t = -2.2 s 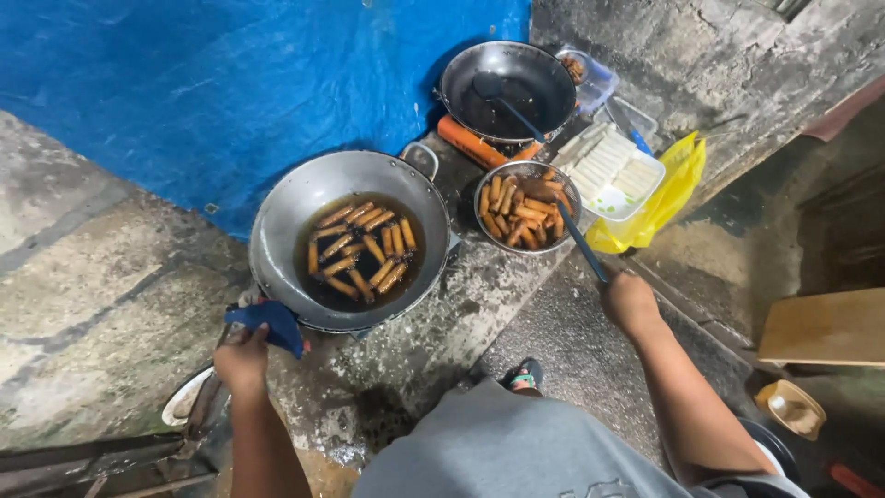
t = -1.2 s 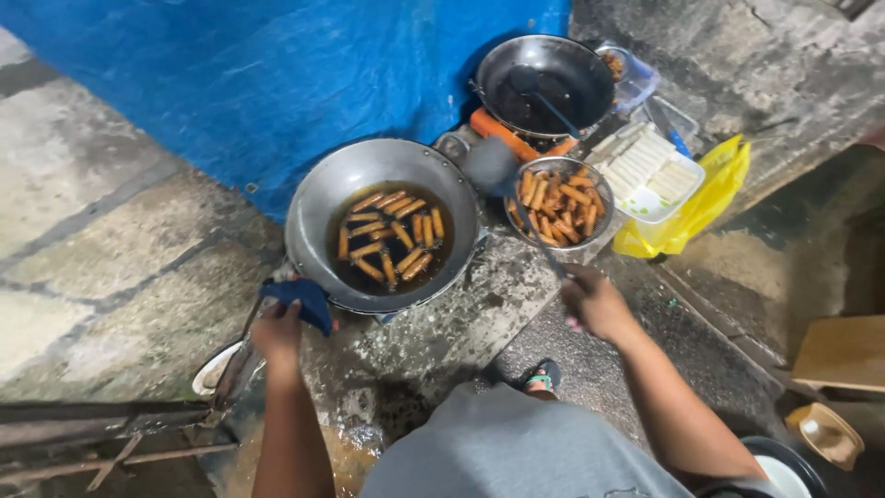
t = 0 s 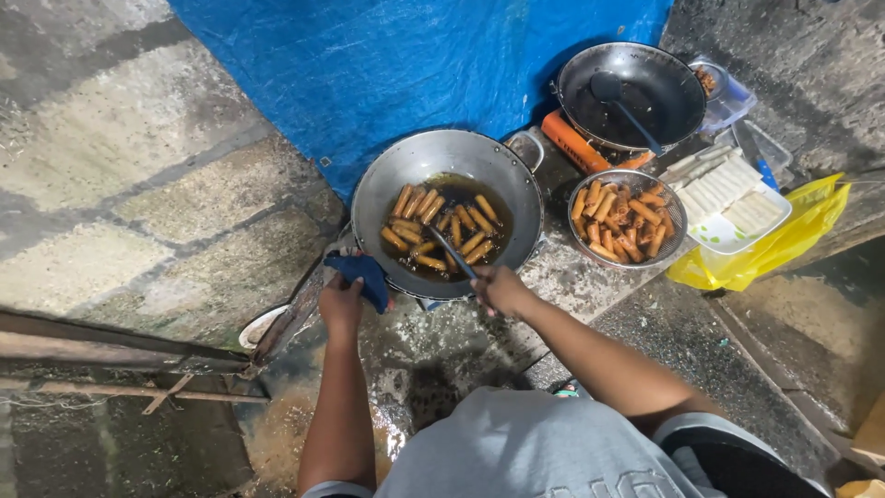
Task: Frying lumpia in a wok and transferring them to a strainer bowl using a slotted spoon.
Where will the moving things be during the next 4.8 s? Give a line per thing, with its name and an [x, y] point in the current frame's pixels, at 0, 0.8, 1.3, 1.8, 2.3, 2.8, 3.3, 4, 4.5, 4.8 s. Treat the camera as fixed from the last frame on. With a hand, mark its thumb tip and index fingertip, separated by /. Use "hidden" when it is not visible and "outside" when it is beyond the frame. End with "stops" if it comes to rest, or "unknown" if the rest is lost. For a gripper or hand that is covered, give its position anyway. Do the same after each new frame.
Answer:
slotted spoon with dark blue handle: [451, 252] [450, 266] [433, 262] [459, 283] [543, 254] [643, 271] [641, 266] [554, 228] [508, 261] [479, 264]
scoop of fried lumpia: hidden [408, 229] [392, 225] [414, 239] [502, 192] [627, 204] [651, 203] hidden hidden hidden
left hand: [359, 279]/[344, 273] [362, 279]/[350, 277] [361, 277]/[347, 275] [359, 276]/[347, 274] [357, 280]/[351, 281] [351, 282]/[342, 286] [352, 281]/[349, 291] [363, 276]/[352, 275] stops
right hand: [474, 284]/[473, 273] [487, 309]/[480, 294] [461, 295]/[455, 281] [500, 314]/[491, 301] [585, 299]/[575, 283] [666, 304]/[658, 292] [666, 297]/[656, 296] [589, 278]/[582, 265] [537, 291]/[531, 281] [511, 299]/[505, 287]

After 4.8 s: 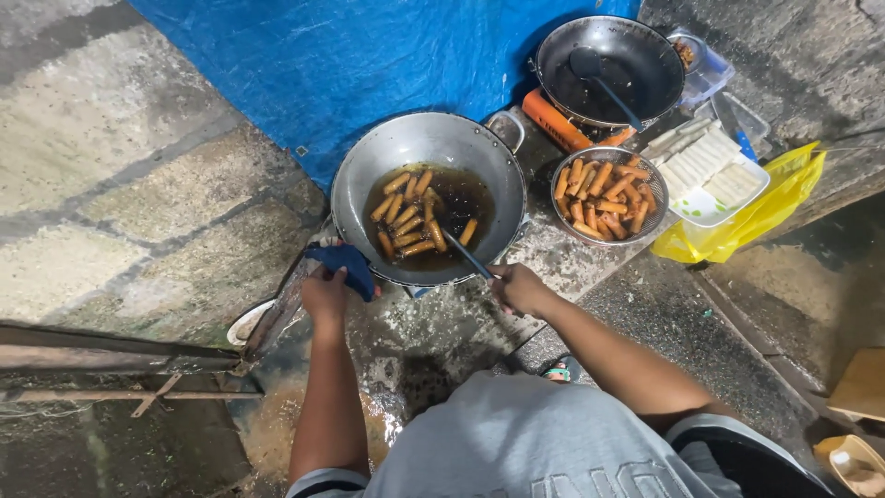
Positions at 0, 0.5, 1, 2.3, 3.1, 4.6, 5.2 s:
slotted spoon with dark blue handle: [460, 249] [446, 262] [436, 269] [489, 245] [636, 222] [511, 218] [452, 237]
scoop of fried lumpia: hidden [396, 233] [391, 234] [436, 200] [585, 184] stops
right hand: [493, 283]/[487, 271] [491, 297]/[479, 284] [476, 322]/[468, 310] [533, 277]/[521, 265] [657, 268]/[654, 259] [533, 255]/[529, 245] [473, 260]/[472, 252]

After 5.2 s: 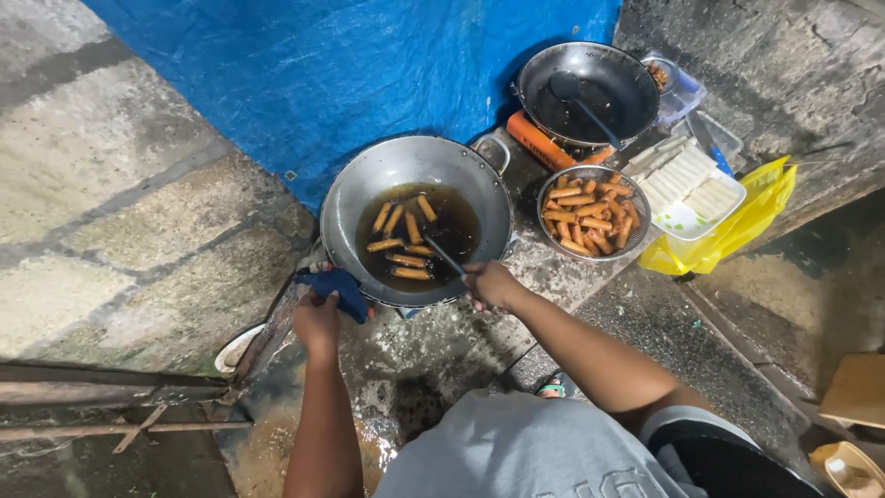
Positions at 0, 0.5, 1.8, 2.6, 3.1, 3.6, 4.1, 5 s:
slotted spoon with dark blue handle: [445, 257] [410, 253] [493, 250] [434, 273] [429, 293] [431, 295] [426, 293] [506, 254]
scoop of fried lumpia: hidden hidden hidden [383, 245] [383, 263] [383, 272] [374, 267] [447, 202]
right hand: [466, 280]/[465, 271] [429, 288]/[427, 276] [526, 289]/[520, 277] [471, 310]/[460, 297] [470, 344]/[458, 330] [474, 356]/[469, 354] [469, 324]/[460, 314] [545, 286]/[535, 271]

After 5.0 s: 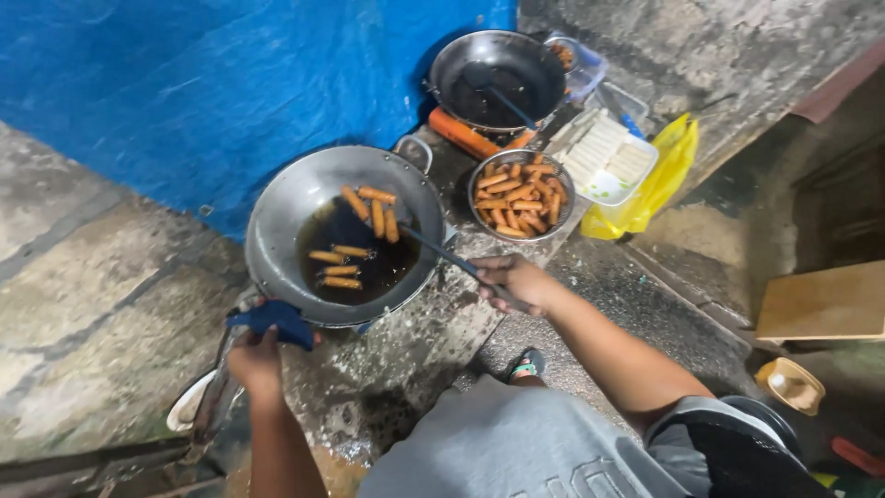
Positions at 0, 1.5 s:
slotted spoon with dark blue handle: [440, 252] [586, 213]
scoop of fried lumpia: [373, 210] [540, 197]
right hand: [482, 276]/[472, 263] [600, 255]/[597, 235]

